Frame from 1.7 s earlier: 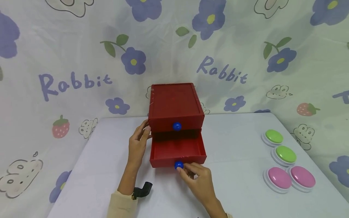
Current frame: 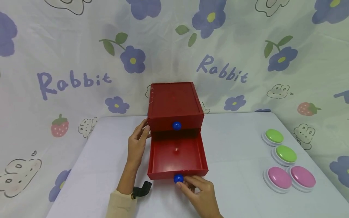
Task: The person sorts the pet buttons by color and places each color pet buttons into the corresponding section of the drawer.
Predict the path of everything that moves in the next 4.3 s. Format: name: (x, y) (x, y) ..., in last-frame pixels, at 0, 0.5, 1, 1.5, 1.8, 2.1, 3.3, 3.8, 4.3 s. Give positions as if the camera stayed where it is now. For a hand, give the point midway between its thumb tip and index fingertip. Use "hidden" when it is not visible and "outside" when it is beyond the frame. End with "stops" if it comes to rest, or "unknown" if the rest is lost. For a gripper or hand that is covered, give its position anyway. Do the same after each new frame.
pink pet button: (279, 179) (279, 179) (279, 179) (280, 178) (280, 177) (280, 177) (243, 161) (228, 157) (208, 151)
right hand: (173, 185) (198, 183) (252, 172) (278, 178) (280, 180) (280, 181) (241, 167) (225, 162) (205, 155)

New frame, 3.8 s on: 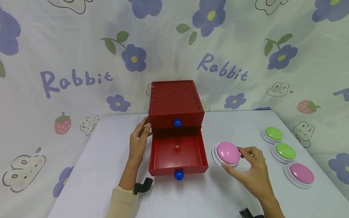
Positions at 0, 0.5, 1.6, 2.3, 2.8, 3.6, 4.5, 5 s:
pink pet button: (227, 154) (207, 148) (174, 149) (168, 149) (168, 155) stops
right hand: (224, 160) (205, 152) (170, 153) (164, 152) (165, 151) (199, 148) (248, 153) (281, 163)

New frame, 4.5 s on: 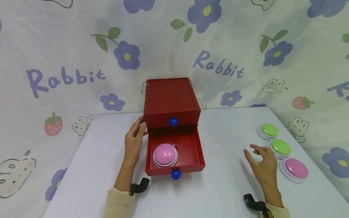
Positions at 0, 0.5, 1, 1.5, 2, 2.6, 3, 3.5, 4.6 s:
pink pet button: (295, 169) (295, 169) (296, 170) (292, 169) (273, 162) (249, 154) (236, 148) (220, 139) (186, 136)
right hand: (244, 151) (276, 159) (296, 173) (294, 172) (273, 165) (247, 157) (234, 150) (220, 142) (189, 139)

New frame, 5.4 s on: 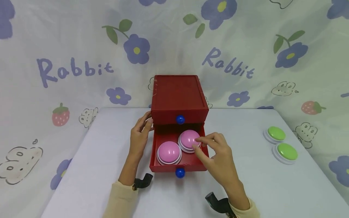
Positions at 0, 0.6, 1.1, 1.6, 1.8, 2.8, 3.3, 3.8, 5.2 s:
red drawer with blue knob: (180, 151) (180, 151) (180, 147) (180, 143) (180, 143) (179, 134) (179, 129) stops
red drawer with blue knob: hidden hidden hidden hidden hidden hidden (177, 139) (178, 139) (178, 150)
right hand: (189, 146) (174, 179) (176, 170) (176, 162) (176, 160) (175, 142) (174, 136) (175, 143) (173, 167)

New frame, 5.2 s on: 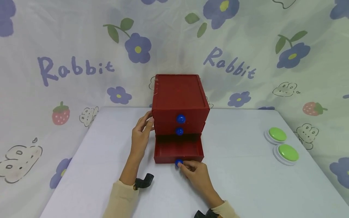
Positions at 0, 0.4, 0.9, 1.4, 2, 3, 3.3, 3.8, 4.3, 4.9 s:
red drawer with blue knob: (179, 150) (179, 154) (179, 157) stops
green pet button: (287, 154) (287, 154) (287, 154) (287, 154) (287, 154) (288, 153) (285, 151) (262, 148) (239, 149) (217, 152)
right hand: (173, 167) (173, 175) (173, 183) (178, 184) (244, 156) (286, 157) (283, 154) (259, 151) (235, 153) (211, 156)

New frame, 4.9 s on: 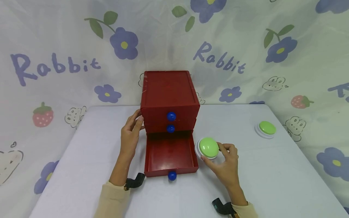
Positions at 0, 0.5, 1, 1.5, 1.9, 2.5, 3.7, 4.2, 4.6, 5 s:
green pet button: (208, 148) (191, 151) (180, 152) (172, 153) (167, 154) (162, 159) stops
right hand: (202, 153) (186, 155) (174, 157) (165, 158) (160, 158) (169, 151) (254, 133) (265, 130) (265, 131) (260, 128)

